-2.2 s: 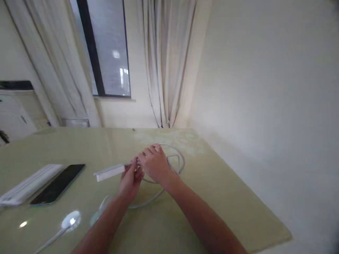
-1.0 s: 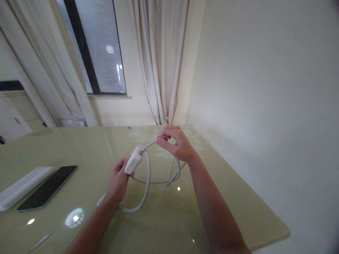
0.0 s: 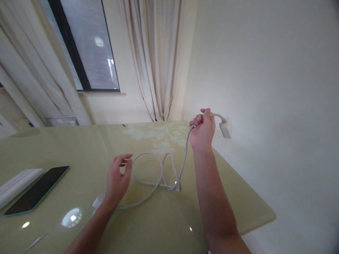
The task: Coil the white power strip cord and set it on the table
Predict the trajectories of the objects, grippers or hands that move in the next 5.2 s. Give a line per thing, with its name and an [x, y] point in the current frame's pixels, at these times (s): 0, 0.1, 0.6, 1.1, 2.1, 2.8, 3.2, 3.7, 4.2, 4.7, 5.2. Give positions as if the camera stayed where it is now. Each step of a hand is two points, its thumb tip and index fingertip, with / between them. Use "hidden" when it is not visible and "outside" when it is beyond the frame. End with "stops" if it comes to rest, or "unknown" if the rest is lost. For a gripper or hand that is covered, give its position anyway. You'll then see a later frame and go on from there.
white power strip with cord: [226, 128] [230, 140] [232, 139] [182, 129] [164, 125] [144, 134] [141, 136] [95, 141] [45, 155] [130, 120] [148, 114]
left hand: [135, 162]/[133, 158] [146, 170]/[145, 166] [163, 154]/[164, 155] [147, 127]/[150, 135] [122, 121]/[129, 130] [133, 129]/[143, 121] [137, 131]/[141, 127] [50, 112]/[89, 130] [49, 106]/[60, 140] [121, 139]/[123, 136] [113, 147]/[116, 144]
right hand: [212, 103]/[203, 111] [216, 104]/[205, 112] [224, 103]/[208, 113] [176, 112]/[167, 117] [142, 123]/[135, 128] [129, 145]/[135, 134] [129, 144]/[135, 123] [176, 119]/[173, 121] [140, 135]/[145, 115] [170, 109]/[165, 123] [176, 107]/[166, 113]

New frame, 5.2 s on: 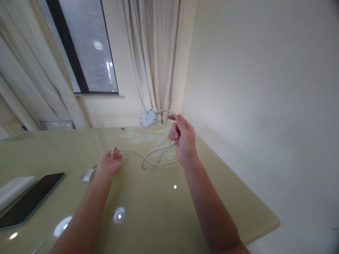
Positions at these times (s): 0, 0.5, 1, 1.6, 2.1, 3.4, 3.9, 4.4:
white power strip with cord: [149, 119] [159, 112] [155, 134] [156, 123] [141, 130] [109, 151] [92, 134] [141, 152]
left hand: [111, 151]/[114, 149] [130, 131]/[136, 134] [152, 137]/[157, 143] [140, 131]/[147, 158] [130, 127]/[139, 147] [72, 131]/[67, 114] unknown
right hand: [178, 112]/[168, 118] [166, 118]/[162, 116] unknown

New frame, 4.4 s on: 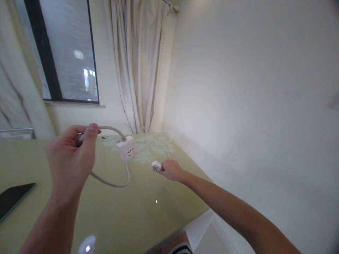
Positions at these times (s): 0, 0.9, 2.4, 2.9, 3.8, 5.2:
white power strip with cord: [128, 149] [168, 158] [141, 152] [140, 143] [144, 138] [155, 150]
left hand: [97, 128]/[98, 132] [137, 179]/[134, 194] [135, 161]/[129, 177] [135, 141]/[131, 151] [132, 138]/[134, 154] [119, 135]/[124, 137]

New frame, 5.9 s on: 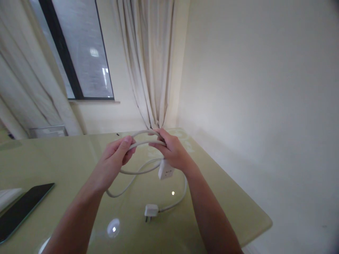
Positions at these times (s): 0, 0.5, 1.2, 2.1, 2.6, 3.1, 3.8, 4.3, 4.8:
white power strip with cord: [166, 169] [169, 169] [172, 158] [172, 154] [164, 162] [163, 141] [158, 135] [159, 142] [171, 161]
left hand: [132, 137]/[131, 154] [132, 143]/[136, 146] [126, 139]/[127, 139] [125, 138]/[128, 146] [147, 143]/[152, 147] [146, 150]/[144, 157] [95, 126]/[131, 136] [115, 128]/[124, 138] [75, 127]/[97, 151]
right hand: [149, 143]/[148, 136] [177, 120]/[176, 132] [190, 116]/[181, 120] [200, 116]/[192, 126] [179, 122]/[174, 132] [151, 145]/[151, 141] [129, 162]/[135, 160] [133, 161]/[147, 156] [184, 117]/[182, 138]

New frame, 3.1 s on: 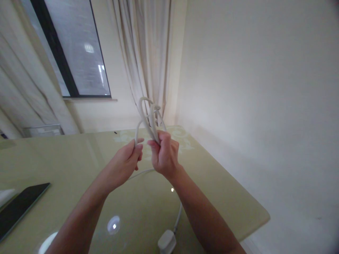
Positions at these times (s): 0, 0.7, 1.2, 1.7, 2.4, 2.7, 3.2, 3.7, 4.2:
white power strip with cord: [162, 138] [157, 132] [157, 139] [170, 158] [174, 163] [164, 171] [154, 167] [156, 173] [152, 165]
left hand: [144, 147]/[143, 155] [90, 123]/[128, 133] [111, 125]/[121, 135] [68, 124]/[93, 149] [126, 157]/[130, 151] [136, 160]/[145, 158] [126, 137]/[137, 136] [92, 121]/[118, 119] [137, 136]/[140, 126]
right hand: [149, 142]/[149, 138] [127, 160]/[133, 157] [131, 159]/[146, 154] [183, 113]/[182, 135] [176, 114]/[180, 134] [167, 115]/[172, 137] [182, 112]/[178, 133] [167, 115]/[170, 135] [182, 116]/[177, 132]

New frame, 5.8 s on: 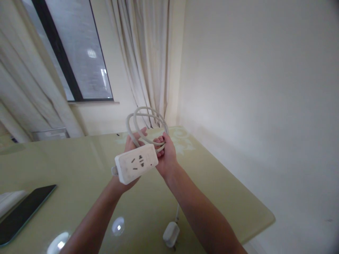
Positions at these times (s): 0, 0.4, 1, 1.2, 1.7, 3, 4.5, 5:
white power strip with cord: [136, 163] [103, 144] [52, 136] [27, 139] [82, 119] [128, 131] [124, 148] [146, 156]
right hand: [160, 132]/[162, 141] [151, 126]/[148, 137] [121, 146]/[120, 171] [116, 158]/[101, 183] [165, 127]/[168, 129] [144, 146]/[142, 138] [154, 144]/[160, 147] [178, 143]/[178, 147]

